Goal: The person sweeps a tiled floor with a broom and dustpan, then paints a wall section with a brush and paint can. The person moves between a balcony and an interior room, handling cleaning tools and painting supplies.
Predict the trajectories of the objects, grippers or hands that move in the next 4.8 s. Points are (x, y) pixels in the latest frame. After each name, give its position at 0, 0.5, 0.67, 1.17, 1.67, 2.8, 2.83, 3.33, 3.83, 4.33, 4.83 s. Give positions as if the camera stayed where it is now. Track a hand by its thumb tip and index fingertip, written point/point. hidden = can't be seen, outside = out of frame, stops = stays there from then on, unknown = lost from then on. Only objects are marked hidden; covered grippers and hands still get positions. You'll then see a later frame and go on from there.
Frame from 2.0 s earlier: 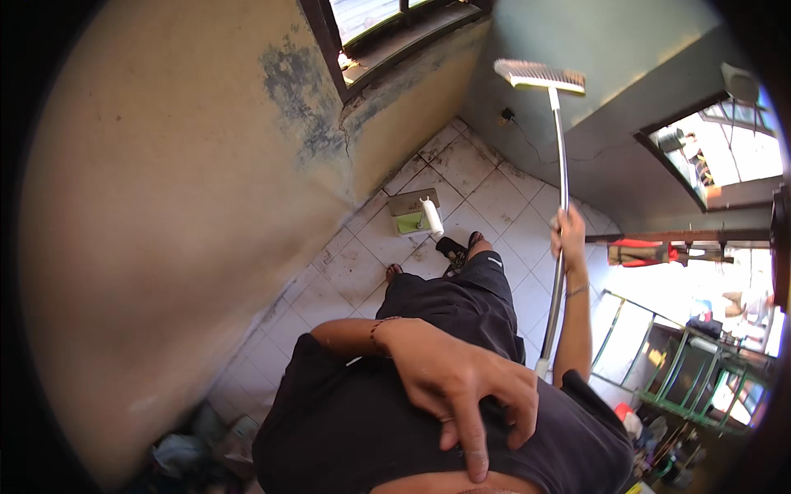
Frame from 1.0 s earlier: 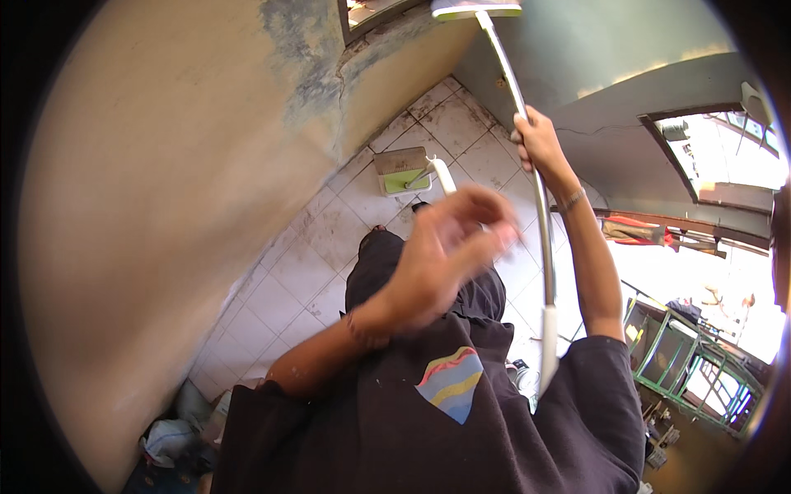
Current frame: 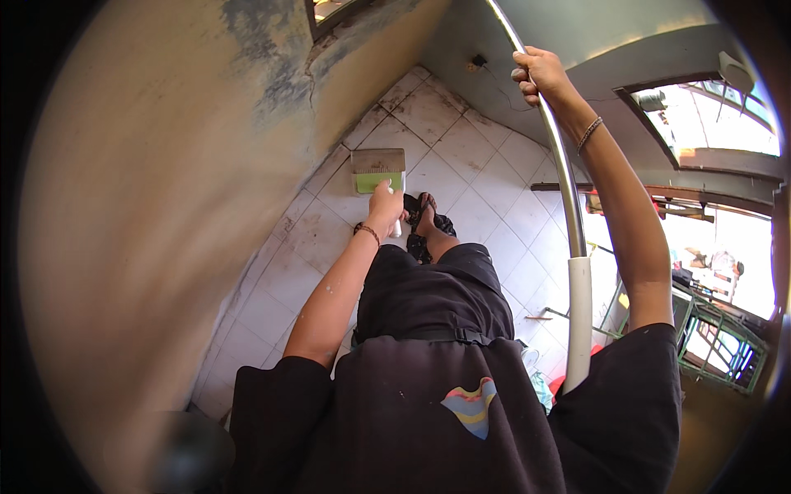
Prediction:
long-handled broom: (556, 142) (577, 191) (549, 197) (546, 209) (537, 219) (491, 94) (489, 93) (490, 105) (480, 192) (447, 125) (446, 125)
green long-handled dustpan: (378, 175) (348, 199) (346, 195) (345, 197) (353, 199) (358, 191) (356, 192) (358, 192) (360, 184) (386, 164) (389, 169)
left hand: (397, 193)/(389, 179) (360, 220)/(356, 207) (358, 221)/(354, 207) (355, 220)/(352, 203) (356, 218)/(354, 207) (389, 216)/(377, 204) (391, 214)/(379, 203) (389, 217)/(380, 205) (379, 229)/(370, 215) (373, 245)/(357, 242) (383, 272)/(367, 270)
right hand: (512, 58)/(513, 67) (530, 105)/(522, 96) (503, 117)/(496, 113) (507, 128)/(499, 117) (504, 144)/(497, 133) (475, 38)/(478, 39) (474, 43)/(477, 43) (474, 60)/(482, 51) (498, 230)/(498, 231) (447, 138)/(448, 137) (447, 138)/(446, 141)

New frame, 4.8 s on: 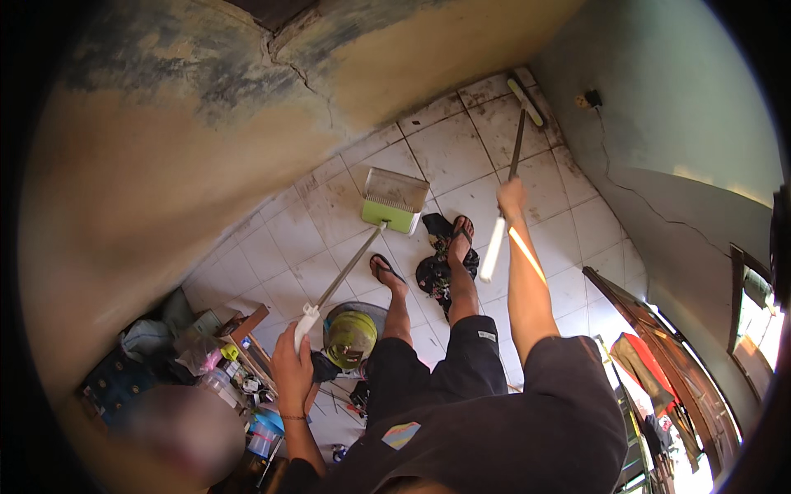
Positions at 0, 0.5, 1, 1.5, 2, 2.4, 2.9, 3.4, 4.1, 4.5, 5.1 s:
long-handled broom: (514, 167) (507, 154) (505, 155) (498, 149) (491, 196) (486, 183) (463, 205) (451, 211) (486, 252) (400, 280) (431, 249)
green long-handled dustpan: (392, 209) (392, 202) (383, 201) (378, 200) (370, 204) (372, 205) (360, 222) (318, 237) (306, 243) (303, 245) (280, 253)
left hand: (304, 338)/(294, 323) (306, 334)/(295, 320) (303, 335)/(290, 324) (305, 334)/(293, 327) (302, 331)/(290, 325) (305, 342)/(286, 336) (279, 324)/(264, 328) (253, 284)/(238, 284) (242, 274)/(231, 260) (250, 269)/(241, 254) (235, 273)/(227, 260)
right hand: (506, 185)/(505, 187) (491, 167)/(492, 171) (493, 173)/(491, 178) (483, 162)/(483, 169) (493, 218)/(494, 215) (486, 202)/(489, 195) (468, 228)/(471, 217) (452, 231)/(458, 220) (479, 268)/(484, 265) (404, 305)/(411, 294) (429, 275)/(437, 266)

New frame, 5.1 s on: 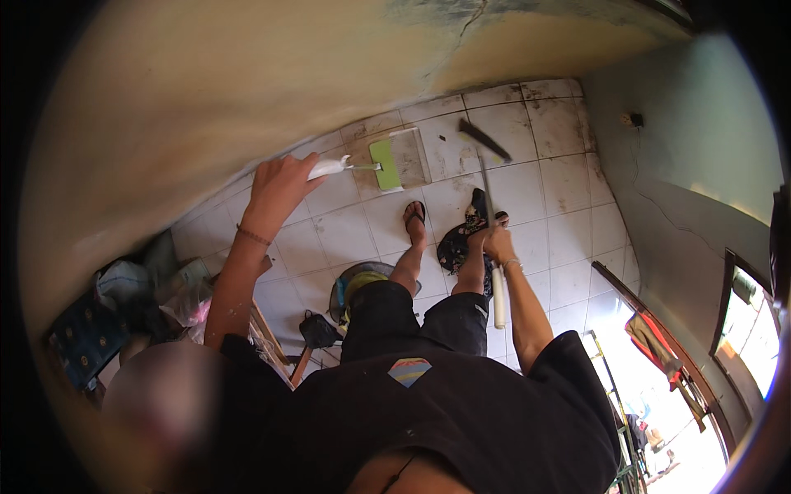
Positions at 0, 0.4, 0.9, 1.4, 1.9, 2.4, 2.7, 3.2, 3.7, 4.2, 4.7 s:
long-handled broom: (489, 210) (479, 225) (427, 236) (461, 201) (435, 258) (478, 268) (440, 244) (396, 280) (373, 258) (381, 248) (387, 242)
green long-handled dustpan: (391, 163) (374, 164) (353, 173) (358, 185) (375, 192) (353, 180) (349, 178) (346, 185) (353, 189) (355, 186) (364, 187)
left hand: (322, 176)/(312, 160) (303, 182)/(295, 166) (312, 192)/(306, 177) (284, 201)/(278, 181) (283, 189)/(265, 182) (250, 189)/(231, 185) (288, 174)/(273, 166) (286, 174)/(274, 163) (290, 179)/(276, 167) (301, 187)/(286, 175) (339, 195)/(321, 184)
right hand: (485, 234)/(491, 227) (486, 271)/(489, 257) (431, 258)/(427, 253) (457, 220)/(461, 218) (437, 291)/(442, 280) (468, 280)/(464, 282) (428, 256)/(424, 256) (381, 293)/(393, 291) (364, 263)/(361, 261) (370, 259)/(370, 258) (378, 257)/(381, 252)

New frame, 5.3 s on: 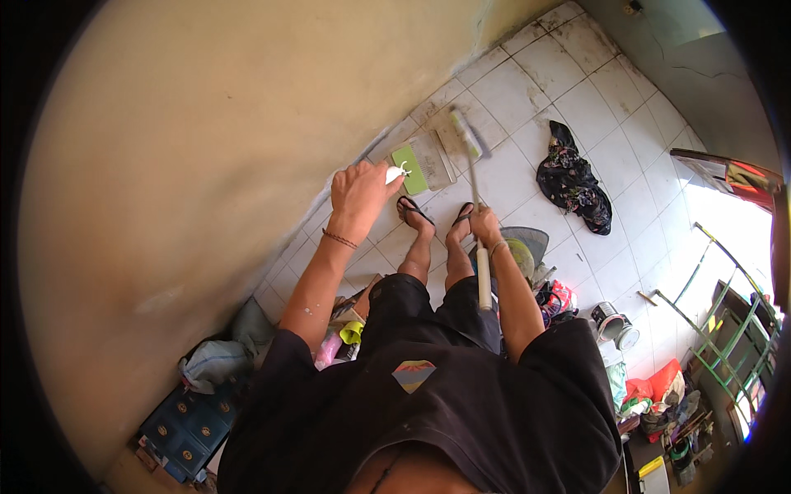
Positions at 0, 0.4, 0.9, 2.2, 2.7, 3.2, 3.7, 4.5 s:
long-handled broom: (476, 198) (482, 192) (461, 230) (653, 334) (648, 282) (654, 287) (675, 250) (661, 268)
green long-handled dustpan: (415, 167) (416, 181) (437, 185) (680, 250) (715, 233) (727, 247) (722, 240) (706, 231)
left hand: (397, 177)/(378, 175) (348, 200)/(329, 202) (347, 205)/(329, 209) (624, 285)/(578, 251) (703, 250)/(692, 231) (726, 255)/(718, 236) (715, 253)/(707, 237) (699, 221)/(686, 195)
right hand: (471, 212)/(474, 208) (485, 212)/(487, 200) (465, 253)/(465, 245) (642, 343)/(637, 340) (631, 308)/(628, 304) (634, 344)/(631, 333) (659, 280)/(665, 268) (643, 312)/(647, 298)

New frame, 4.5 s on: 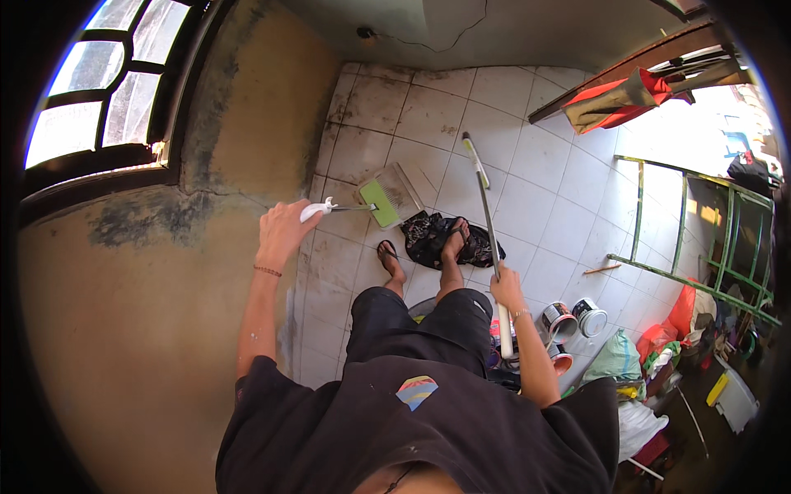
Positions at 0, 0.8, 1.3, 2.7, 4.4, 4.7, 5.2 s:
long-handled broom: (491, 235) (456, 235) (407, 258) (432, 127) (345, 209) (302, 273) (326, 387)
green long-handled dustpan: (383, 200) (375, 203) (367, 204) (365, 183) (366, 304) (367, 345) (383, 372)
left hand: (320, 215)/(309, 212) (292, 227)/(284, 224) (291, 229)/(282, 226) (280, 180)/(273, 188) (323, 411)/(326, 413) (337, 433)/(336, 437) (354, 452)/(349, 453)
right hand: (493, 277)/(498, 264) (445, 284)/(451, 272) (398, 294)/(400, 288) (434, 143)/(432, 134) (342, 238)/(350, 238) (287, 309)/(291, 304) (311, 418)/(310, 416)

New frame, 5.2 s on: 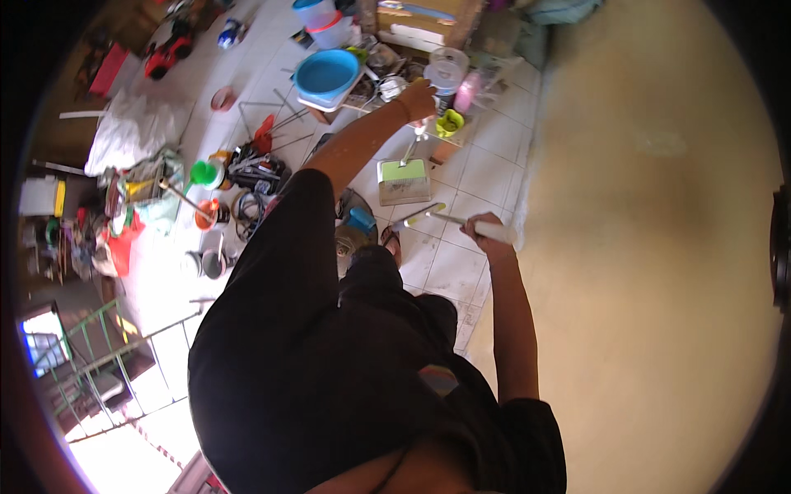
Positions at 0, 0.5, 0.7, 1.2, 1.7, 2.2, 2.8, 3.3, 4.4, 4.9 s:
long-handled broom: (455, 221) (429, 167) (431, 156) (429, 132) (409, 142) (410, 139) (401, 137) (401, 137) hidden hidden
green long-handled dustpan: (403, 177) (404, 173) (407, 182) (407, 187) (390, 191) (393, 192) (402, 186) (402, 186) hidden hidden
left hand: (413, 127)/(422, 121) (420, 104)/(428, 79) (416, 116)/(414, 90) (428, 126)/(425, 108) (421, 129)/(418, 107) (418, 136)/(416, 117) (419, 140)/(408, 114) (400, 191)/(404, 185) (421, 441)/(421, 440) (417, 444)/(418, 442)
right hand: (467, 226)/(469, 225) (430, 139)/(424, 140) (429, 128)/(423, 131) (429, 125)/(422, 125) (407, 145)/(414, 134) (414, 139)/(416, 136) (427, 165)/(444, 143) (439, 379)/(438, 382) (306, 455)/(304, 450) outside

